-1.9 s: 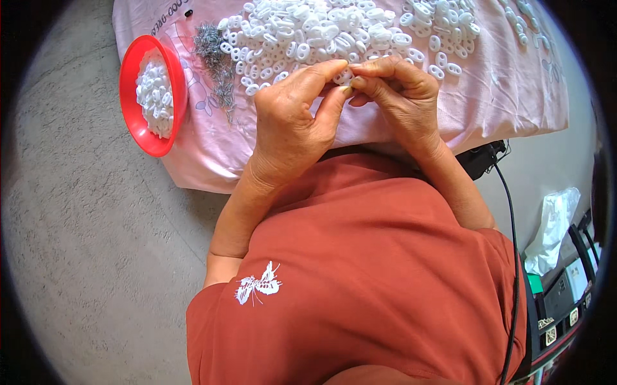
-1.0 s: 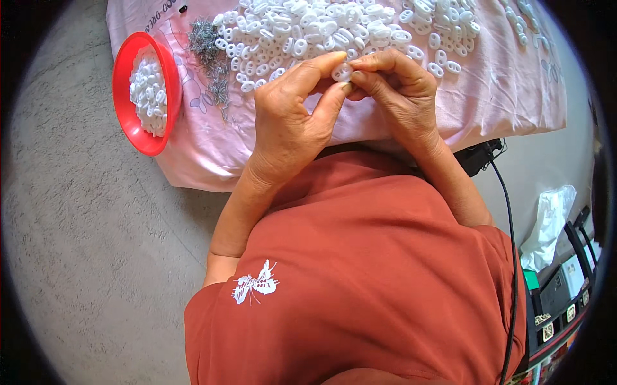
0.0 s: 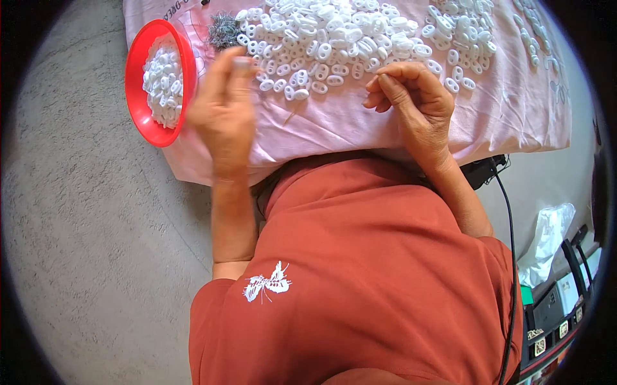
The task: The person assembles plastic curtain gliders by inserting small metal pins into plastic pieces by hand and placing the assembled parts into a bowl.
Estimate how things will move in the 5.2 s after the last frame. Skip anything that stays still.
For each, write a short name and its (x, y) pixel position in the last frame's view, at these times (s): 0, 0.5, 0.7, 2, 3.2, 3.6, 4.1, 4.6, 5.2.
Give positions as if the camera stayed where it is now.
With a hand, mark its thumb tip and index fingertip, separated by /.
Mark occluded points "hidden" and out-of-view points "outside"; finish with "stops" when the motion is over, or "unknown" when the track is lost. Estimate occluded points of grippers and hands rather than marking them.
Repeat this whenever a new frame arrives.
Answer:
small white plastic insert: hidden hidden hidden (368, 85) (334, 76) (337, 83) (361, 89) stops
white two-hole plastic piece: hidden hidden hidden (403, 72) (367, 86) (362, 93) (363, 96) stops
left hand: (243, 69)/(239, 53) (238, 67)/(235, 57) (320, 79)/(324, 68) (366, 93)/(368, 79) (325, 75)/(333, 65) (327, 80)/(332, 76) (352, 88)/(354, 84) (347, 87)/(352, 81) (349, 91)/(348, 88)
right hand: (382, 82)/(378, 73) (403, 83)/(400, 73) (410, 77)/(401, 64) (427, 78)/(429, 63) (377, 92)/(377, 83) (373, 91)/(378, 82) (369, 93)/(370, 85) (393, 78)/(395, 72) (386, 83)/(388, 76)

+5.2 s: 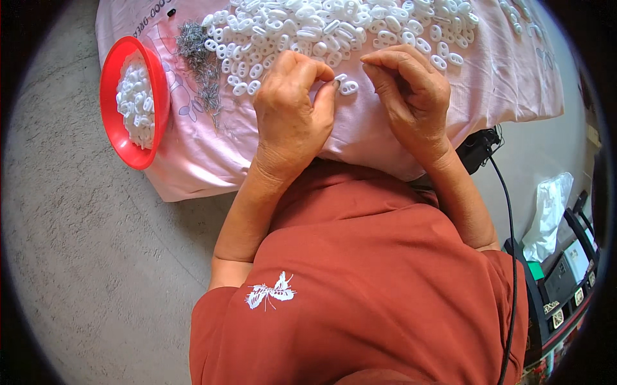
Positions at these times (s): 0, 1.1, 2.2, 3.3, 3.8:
small white plastic insert: (340, 78) (349, 79) (373, 73) (346, 77) (344, 80)
small metal spring pin: hidden hidden hidden (320, 68) (344, 74)
left hand: (329, 84)/(328, 81) (339, 79)/(338, 77) (210, 96)/(208, 92) (311, 72)/(316, 64) (335, 73)/(338, 66)
right hand: (368, 70)/(369, 62) (361, 82)/(363, 76) (379, 74)/(374, 70) (355, 78)/(355, 78) (349, 82)/(353, 84)

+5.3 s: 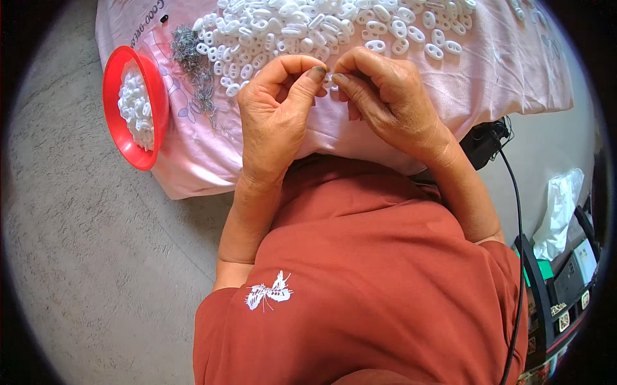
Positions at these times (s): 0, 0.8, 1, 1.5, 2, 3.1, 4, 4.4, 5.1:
small white plastic insert: (330, 77) (339, 75) (341, 73) (351, 60) (350, 61) hidden hidden hidden hidden
small metal spring pin: (329, 71) (339, 71) (341, 68) (354, 50) (353, 51) hidden hidden hidden hidden
left hand: (321, 71)/(323, 67) (327, 71)/(328, 68) (327, 69)/(329, 64) (329, 86)/(333, 79) (335, 89)/(334, 79) (318, 69)/(323, 59) unknown
right hand: (338, 80)/(345, 82) (345, 76)/(348, 79) (346, 75)/(350, 77) (359, 62)/(359, 65) (360, 60)/(360, 66) (346, 80)/(345, 90) (344, 81)/(344, 90) (343, 81)/(344, 89) (346, 79)/(346, 75)

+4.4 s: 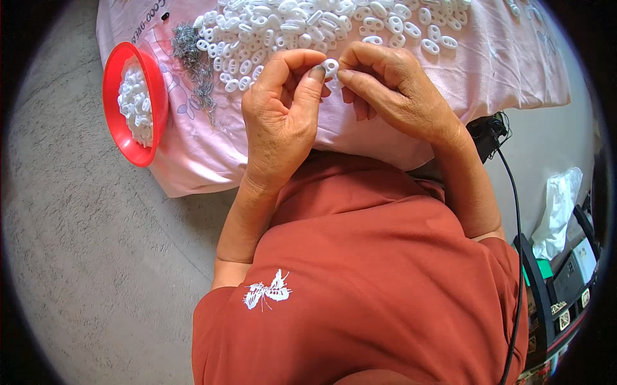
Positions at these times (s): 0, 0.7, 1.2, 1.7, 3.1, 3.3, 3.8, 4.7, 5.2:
left hand: (321, 70)/(322, 60) (326, 69)/(325, 58) (324, 69)/(325, 59) (327, 70)/(327, 57) (321, 73)/(326, 51) (326, 72)/(331, 49) (334, 70)/(336, 53) (323, 84)/(319, 67) (326, 84)/(324, 70)
right hand: (341, 75)/(342, 83) (344, 73)/(344, 70) (349, 73)/(346, 58) (348, 72)/(347, 55) (338, 67)/(337, 61) (342, 65)/(339, 60) (347, 63)/(344, 60) (348, 65)/(343, 58) (349, 66)/(348, 74)

